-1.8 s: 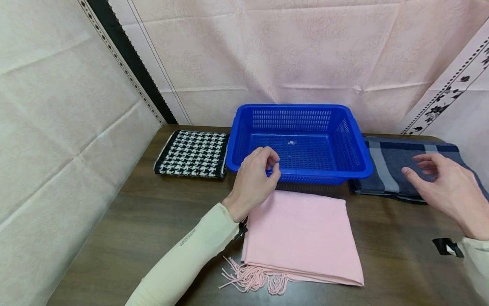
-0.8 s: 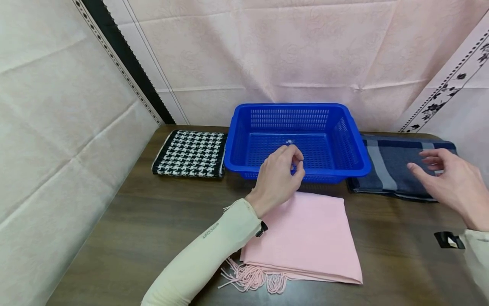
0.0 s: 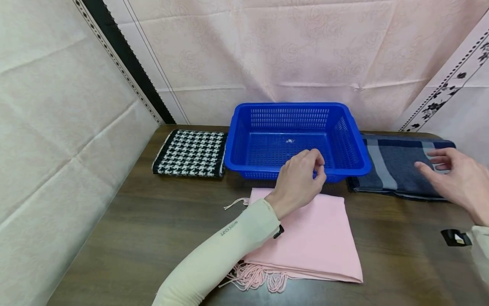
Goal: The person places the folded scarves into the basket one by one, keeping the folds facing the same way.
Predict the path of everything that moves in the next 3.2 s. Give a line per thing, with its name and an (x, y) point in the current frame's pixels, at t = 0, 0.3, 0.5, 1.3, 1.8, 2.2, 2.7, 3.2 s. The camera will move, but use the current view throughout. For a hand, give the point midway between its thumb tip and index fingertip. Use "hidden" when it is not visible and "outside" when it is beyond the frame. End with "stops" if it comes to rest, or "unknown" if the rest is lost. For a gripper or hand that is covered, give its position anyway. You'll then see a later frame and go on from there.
left hand: (321, 168) (329, 167) (334, 167) (357, 176) (376, 184) (383, 190) (385, 189) (389, 187)
right hand: (425, 158) (429, 157) (432, 157) (442, 158) (445, 161) (447, 161) (449, 159) (456, 162)

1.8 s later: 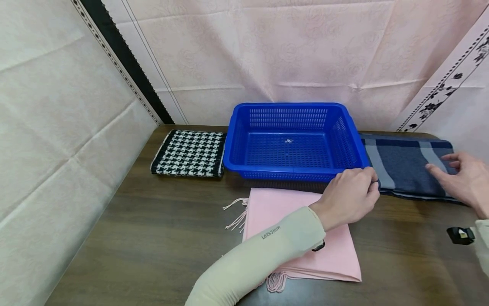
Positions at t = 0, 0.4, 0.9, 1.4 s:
left hand: (374, 184) (381, 189) (383, 188) (387, 187)
right hand: (442, 160) (444, 161) (446, 159) (453, 161)

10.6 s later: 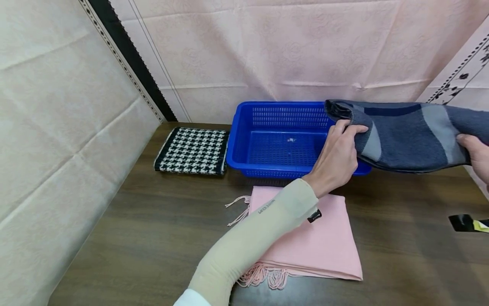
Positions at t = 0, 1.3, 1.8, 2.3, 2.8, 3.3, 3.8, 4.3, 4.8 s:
dark blue and gray striped scarf: (405, 136) (374, 133) (362, 132) (349, 132) (335, 132) (318, 134) (306, 134) (301, 136) (299, 139)
left hand: (357, 135) (328, 133) (318, 132) (307, 131) (295, 132) (282, 133) (272, 133) (268, 134) (266, 136)

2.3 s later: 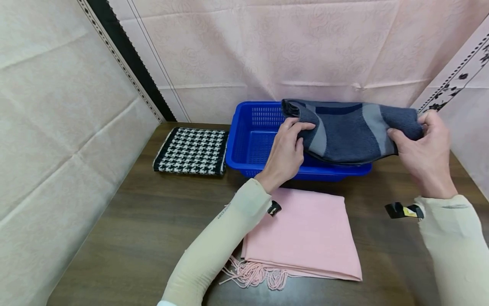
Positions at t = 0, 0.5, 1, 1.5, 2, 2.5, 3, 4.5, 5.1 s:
dark blue and gray striped scarf: (348, 132) (334, 133) (318, 134) (305, 134) (301, 136) (298, 139) (295, 144) stops
left hand: (306, 131) (294, 133) (281, 133) (271, 133) (267, 134) (265, 136) (263, 140) (260, 153) (264, 149)
right hand: (398, 130) (381, 130) (362, 131) (348, 132) (340, 135) (335, 137) (332, 140) (331, 143) (321, 151)

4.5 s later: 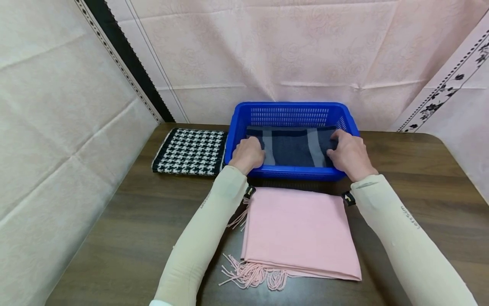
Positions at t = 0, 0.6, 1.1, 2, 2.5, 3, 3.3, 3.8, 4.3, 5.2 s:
left hand: (259, 154) (263, 150) (261, 154) (262, 144) (260, 150) (259, 156) (255, 159) (251, 169) (250, 183) (252, 196)
right hand: (330, 143) (320, 152) (317, 155) (325, 147) (327, 153) (330, 158) (334, 161) (340, 168) (338, 181) (337, 202)

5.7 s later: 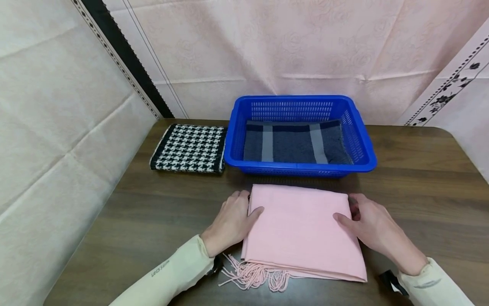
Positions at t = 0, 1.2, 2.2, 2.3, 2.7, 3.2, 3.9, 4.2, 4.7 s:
pink fringed scarf: (301, 231) (302, 230) (304, 228) (304, 228) (307, 227) (310, 225) (311, 211) (312, 201) (312, 188)
left hand: (255, 202) (255, 210) (253, 207) (254, 206) (253, 205) (253, 200) (251, 184) (251, 175) (252, 162)
right hand: (339, 208) (340, 213) (342, 208) (342, 208) (347, 207) (351, 202) (356, 183) (358, 173) (359, 160)

